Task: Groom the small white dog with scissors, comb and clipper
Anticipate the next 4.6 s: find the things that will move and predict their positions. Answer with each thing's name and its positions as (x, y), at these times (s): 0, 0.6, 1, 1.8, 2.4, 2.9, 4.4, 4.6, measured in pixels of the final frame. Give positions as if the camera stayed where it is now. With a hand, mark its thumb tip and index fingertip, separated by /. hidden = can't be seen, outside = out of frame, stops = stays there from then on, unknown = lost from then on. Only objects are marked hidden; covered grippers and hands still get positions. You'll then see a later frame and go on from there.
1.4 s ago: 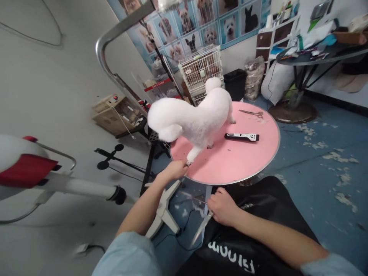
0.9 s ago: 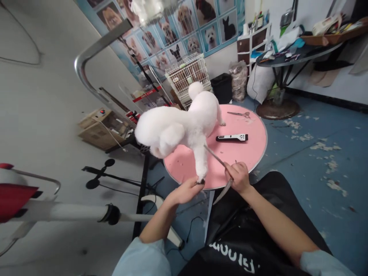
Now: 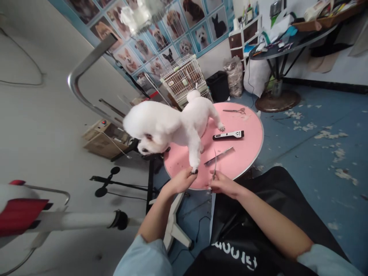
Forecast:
curved silver scissors: (214, 170) (200, 190) (200, 190) (200, 192) (204, 189) (205, 187) (199, 190) (200, 186)
left hand: (196, 174)/(193, 177) (196, 179)/(194, 183) (195, 181)/(195, 184) (196, 183)/(195, 186) (196, 182)/(194, 186) (196, 182)/(194, 186) (196, 181)/(196, 184) (197, 178)/(199, 178)
right hand: (205, 182)/(207, 175) (194, 205)/(194, 192) (194, 205)/(193, 192) (196, 204)/(195, 196) (204, 201)/(199, 192) (208, 200)/(203, 188) (194, 203)/(193, 191) unknown

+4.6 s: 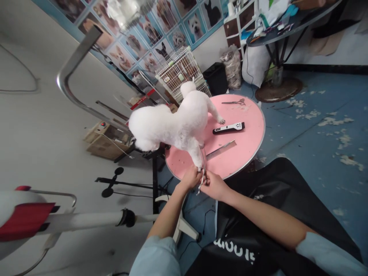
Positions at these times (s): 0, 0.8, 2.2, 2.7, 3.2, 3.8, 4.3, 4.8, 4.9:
small white dog: (178, 126) (178, 128) (176, 126) (175, 125) (176, 123) (183, 127) (188, 125) (195, 122) (197, 115)
metal grooming comb: (221, 150) (221, 150) (221, 150) (221, 150) (225, 148) (223, 154) (245, 164) (220, 164) (220, 146)
curved silver scissors: (202, 181) (204, 168) (192, 153) (202, 156) (213, 159) (227, 154) (252, 174) (223, 179) (222, 160)
left hand: (199, 173)/(201, 173) (206, 173)/(207, 169) (190, 183)/(190, 187) (186, 184)/(186, 188) (186, 177)/(186, 181) (185, 150)/(185, 147) unknown

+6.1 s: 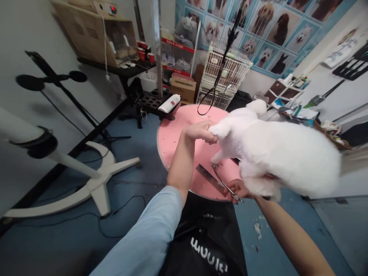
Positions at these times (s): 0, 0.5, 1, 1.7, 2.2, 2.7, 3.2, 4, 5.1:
small white dog: (256, 142) (244, 141) (242, 141) (240, 140) (244, 140) (237, 138) (233, 137) (231, 138) (229, 138)
curved silver scissors: hidden hidden hidden (211, 178) (215, 184) (219, 186) (223, 187) (226, 185) (209, 179)
left hand: (216, 143)/(214, 141) (216, 147)/(214, 141) (214, 152)/(214, 146) (215, 150)/(211, 145) (215, 146)/(214, 141) (212, 150)/(210, 146) stops

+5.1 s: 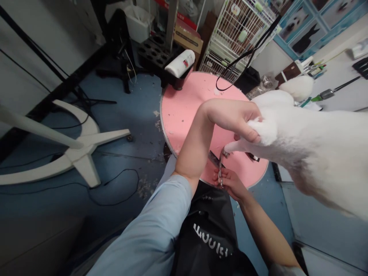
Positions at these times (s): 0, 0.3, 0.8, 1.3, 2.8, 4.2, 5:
small white dog: (299, 136) (295, 136) (291, 134) (289, 135) (272, 134) (275, 128) (251, 107)
curved silver scissors: (220, 169) (217, 168) (216, 166) (233, 188) (247, 171) (230, 169) (228, 179)
left hand: (255, 148)/(256, 144) (256, 147)/(254, 143) (255, 142)/(255, 140) (245, 136)/(239, 132) (277, 108)/(263, 115) (265, 107)/(257, 114) (251, 143)/(243, 145)
right hand: (217, 180)/(215, 172) (213, 177)/(213, 169) (213, 172)/(214, 165) (237, 213)/(228, 197) (256, 186)/(246, 173) (232, 179)/(228, 167) (223, 180)/(226, 177)

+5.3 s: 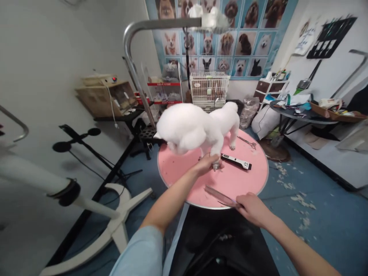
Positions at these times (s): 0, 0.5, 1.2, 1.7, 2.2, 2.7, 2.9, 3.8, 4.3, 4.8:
small white dog: (204, 128) (203, 129) (201, 130) (199, 135) (197, 133) (200, 130) (200, 130) (198, 129) stops
metal grooming comb: (221, 197) (227, 159) (212, 189) stops
curved silver scissors: (231, 205) (233, 186) (230, 172) (233, 180) stops
straight silver scissors: (248, 143) (248, 143) (248, 143) (245, 140) (257, 143) (232, 181) (226, 180) (220, 181) (222, 182) (219, 172)
left hand: (222, 154)/(219, 159) (212, 180)/(209, 180) (214, 170)/(209, 169) (217, 174)/(213, 175) (220, 177)/(216, 177) (221, 176)/(216, 178) (221, 178)/(217, 179) (220, 184)/(217, 185) stops
right hand: (238, 205)/(240, 210) (230, 172)/(225, 168) (231, 180)/(230, 182) (247, 143)/(249, 142) (256, 152)/(256, 148) (222, 195)/(224, 183) (219, 196)/(221, 192) (220, 201)/(219, 193) (221, 199)/(219, 193) (218, 189)/(218, 181)

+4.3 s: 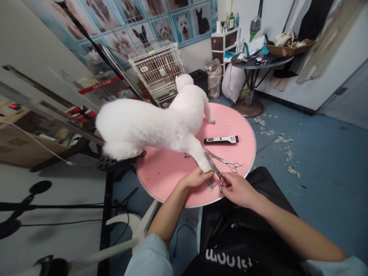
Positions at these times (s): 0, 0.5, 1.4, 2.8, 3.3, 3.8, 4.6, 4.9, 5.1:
straight silver scissors: (217, 171) (210, 163) (209, 163) (210, 163) (211, 164) (214, 166) (205, 169) (199, 169) (198, 169)
right hand: (222, 187)/(218, 182) (216, 179)/(213, 170) (216, 179)/(213, 170) (217, 178)/(214, 166) (215, 180)/(211, 178) (214, 185)/(209, 181) (213, 183)/(209, 176) (213, 181)/(208, 175) (212, 179)/(208, 173)

